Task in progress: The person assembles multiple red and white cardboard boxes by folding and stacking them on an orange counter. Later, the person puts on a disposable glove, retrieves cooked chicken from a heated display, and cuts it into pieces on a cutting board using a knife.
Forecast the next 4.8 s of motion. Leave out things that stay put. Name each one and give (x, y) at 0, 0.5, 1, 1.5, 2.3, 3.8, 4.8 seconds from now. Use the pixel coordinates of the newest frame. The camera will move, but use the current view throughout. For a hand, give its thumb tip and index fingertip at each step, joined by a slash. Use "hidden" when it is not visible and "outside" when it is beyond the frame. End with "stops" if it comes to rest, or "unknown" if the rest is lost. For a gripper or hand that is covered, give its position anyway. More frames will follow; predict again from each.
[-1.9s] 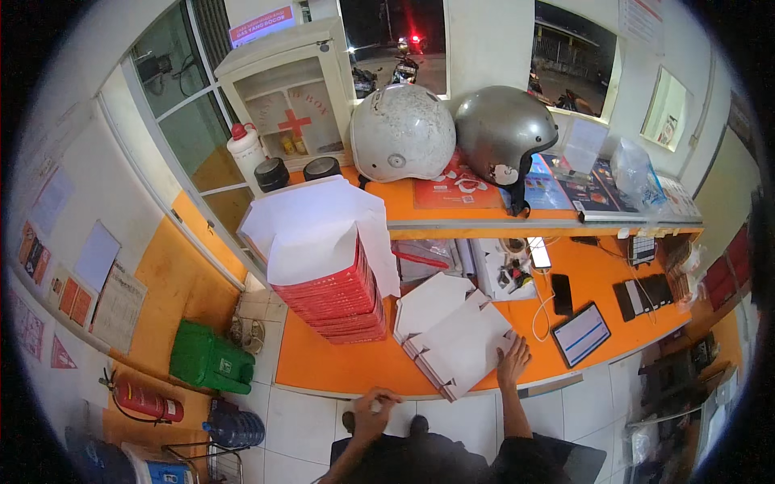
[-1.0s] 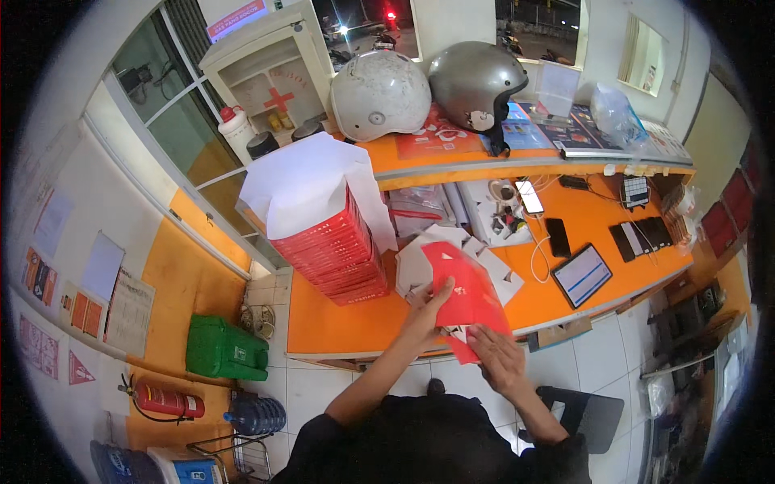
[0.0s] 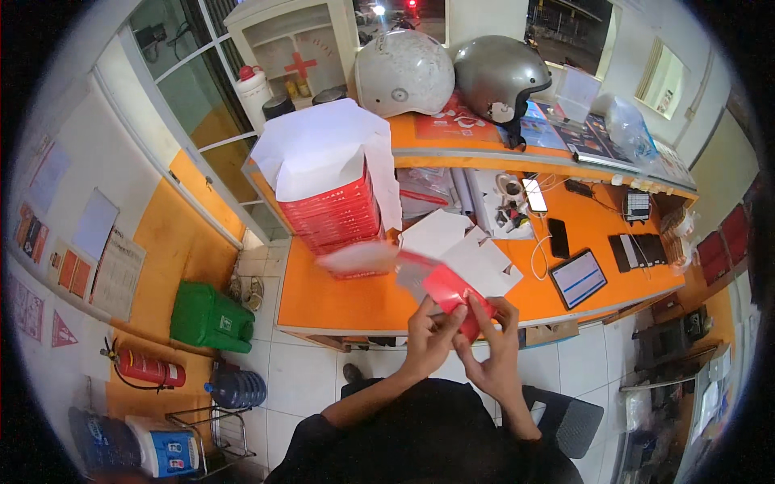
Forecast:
red and white cardboard box: (434, 283) (460, 321) (456, 283) (433, 272) (435, 254) (406, 285) (431, 292)
left hand: (462, 309)/(458, 298) (455, 332)/(440, 317) (454, 313)/(427, 275) (456, 303)/(426, 280) (408, 302)/(379, 278) (413, 279)/(417, 287) (449, 325)/(425, 281)
right hand: (468, 339)/(476, 299) (496, 313)/(502, 313) (456, 320)/(472, 298) (442, 300)/(459, 268) (492, 278)/(489, 261) (445, 305)/(439, 273) (438, 309)/(445, 292)

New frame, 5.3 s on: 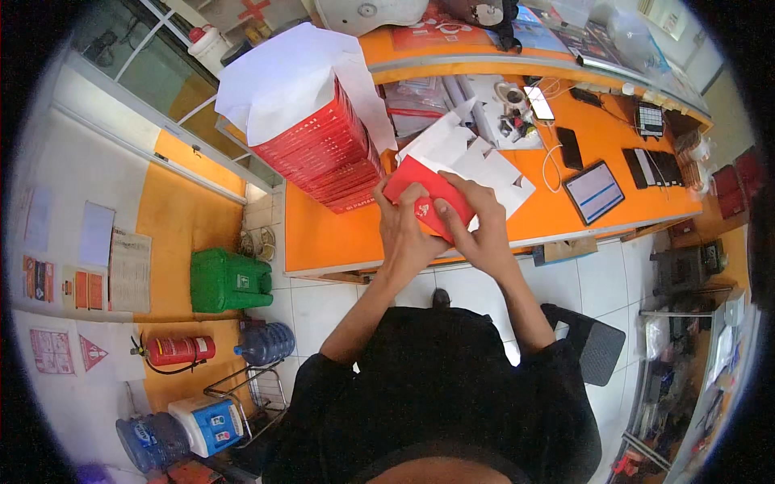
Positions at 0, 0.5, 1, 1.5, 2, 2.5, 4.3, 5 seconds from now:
red and white cardboard box: (426, 188) (326, 215) (143, 176) (243, 102) (240, 106) (275, 87) (290, 84) (290, 84)
red and white cardboard box: (484, 169) (484, 169) (484, 169) (484, 169) (484, 169) (484, 169) (483, 191) (446, 222)
left hand: (452, 222)/(421, 186) (395, 252)/(355, 209) (278, 155)/(253, 115) (286, 154)/(264, 119) (286, 153)/(273, 132) (270, 114)/(277, 107) (437, 197)/(452, 194) (459, 226)/(470, 226)
right hand: (442, 210)/(448, 178) (345, 211)/(348, 199) (168, 152)/(183, 119) (267, 97)/(267, 78) (265, 101)/(277, 96) (361, 66)/(369, 43) (495, 260)/(486, 240) (487, 273)/(484, 236)

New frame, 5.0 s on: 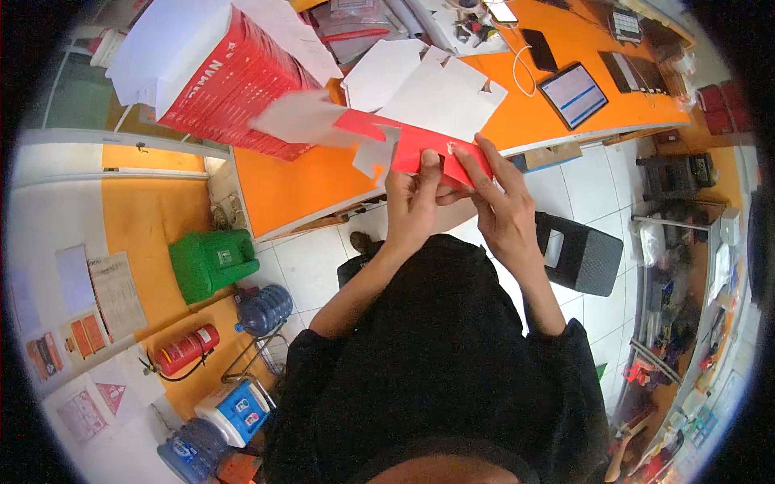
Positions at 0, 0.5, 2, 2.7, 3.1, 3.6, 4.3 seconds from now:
red and white cardboard box: (406, 145) (416, 156) (403, 105) (420, 82) (434, 130) (419, 89) (358, 127)
left hand: (421, 147)/(437, 144) (397, 176)/(392, 177) (428, 134)/(380, 106) (406, 159)/(364, 119) (375, 160)/(327, 138) (379, 173)/(376, 154) (347, 115)/(363, 116)
right hand: (468, 197)/(457, 154) (444, 156)/(451, 112) (421, 123)/(432, 90) (430, 162)/(433, 141) (473, 106)/(471, 99) (470, 132)/(462, 105) (415, 127)/(414, 88)

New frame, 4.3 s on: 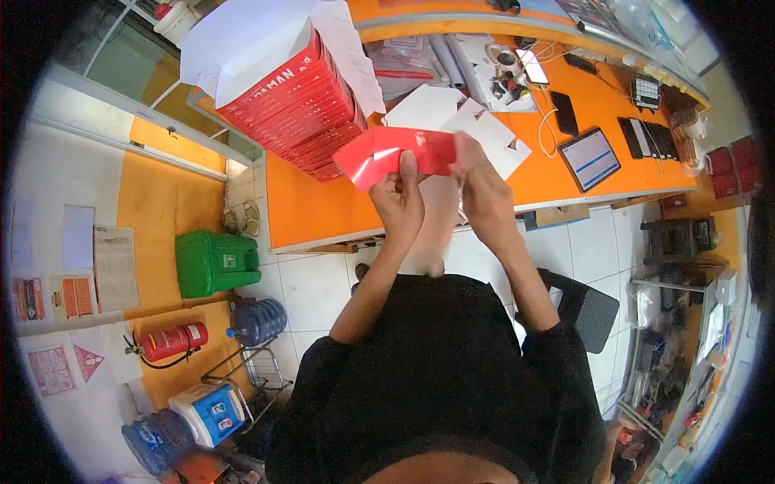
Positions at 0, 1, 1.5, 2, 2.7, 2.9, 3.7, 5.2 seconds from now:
red and white cardboard box: (406, 163) (426, 167) (444, 188) (469, 237) (440, 183) (440, 180) (432, 165) (262, 28)
left hand: (401, 150)/(412, 154) (416, 148)/(426, 152) (423, 176)/(443, 185) (434, 233)/(441, 216) (442, 221)/(424, 188) (439, 212)/(427, 184) (427, 220)/(423, 153) (261, 112)/(242, 75)
right hand: (458, 173)/(463, 139) (463, 192)/(460, 158) (455, 200)/(460, 170) (484, 208)/(478, 202) (455, 204)/(471, 182) (459, 193)/(471, 178) (414, 175)/(415, 155) (235, 51)/(237, 36)

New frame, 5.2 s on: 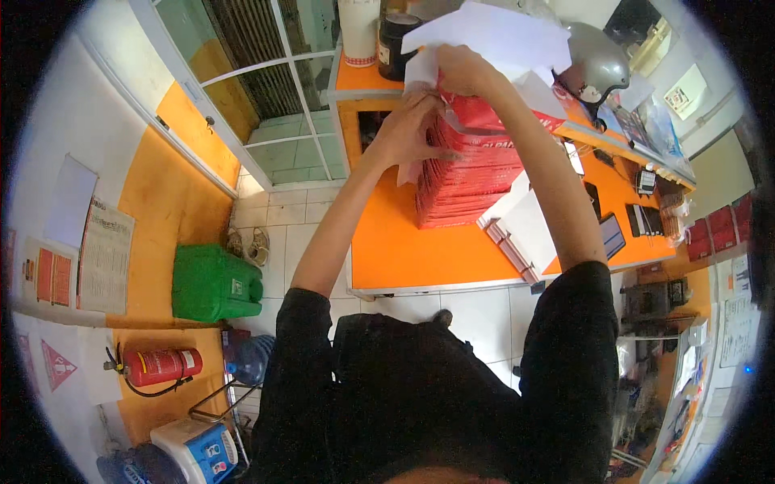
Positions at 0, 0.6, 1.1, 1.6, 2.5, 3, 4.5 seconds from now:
red and white cardboard box: (487, 79) (491, 85) (487, 85) (478, 85) (492, 99) stops
left hand: (453, 154)/(443, 107) (455, 159)/(440, 115) (455, 159)/(443, 117) (459, 110)/(452, 96) (462, 133)/(459, 127) (493, 310)/(494, 315) (537, 301)/(532, 304)
right hand: (441, 78)/(440, 63) (441, 77)/(450, 55) (437, 82)/(431, 69) (490, 75)/(520, 77) (550, 137)/(550, 139) (554, 237)/(570, 223) (560, 235)/(566, 222)

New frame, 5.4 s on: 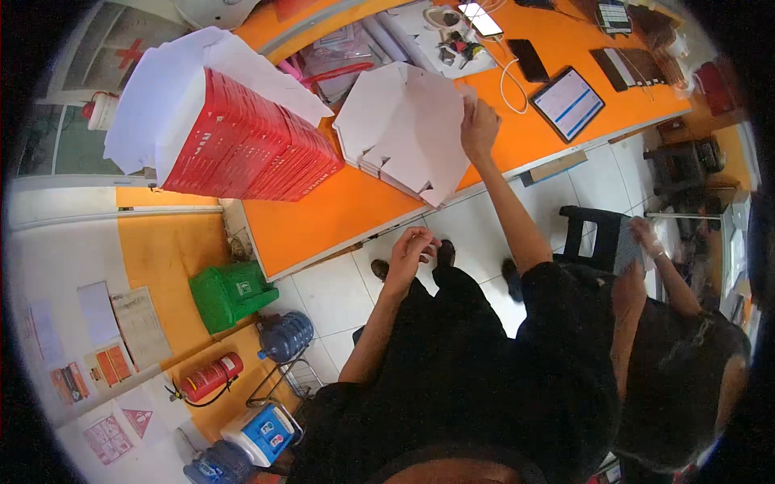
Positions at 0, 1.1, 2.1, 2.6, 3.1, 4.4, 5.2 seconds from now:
red and white cardboard box: (406, 131) (336, 245) (278, 276) (264, 283) (257, 277) (280, 288) (266, 269)
left hand: (426, 236)/(429, 236) (362, 270)/(380, 248) (276, 296)/(278, 287) (231, 303)/(235, 288) (220, 296)/(227, 278) (264, 309)/(243, 286) (278, 291)/(226, 296)
right hand: (467, 105)/(471, 102) (397, 297)/(389, 262) (272, 306)/(271, 298) (280, 313)/(271, 291) (282, 321)/(258, 313) (259, 302)/(265, 297) (249, 306)/(243, 300)

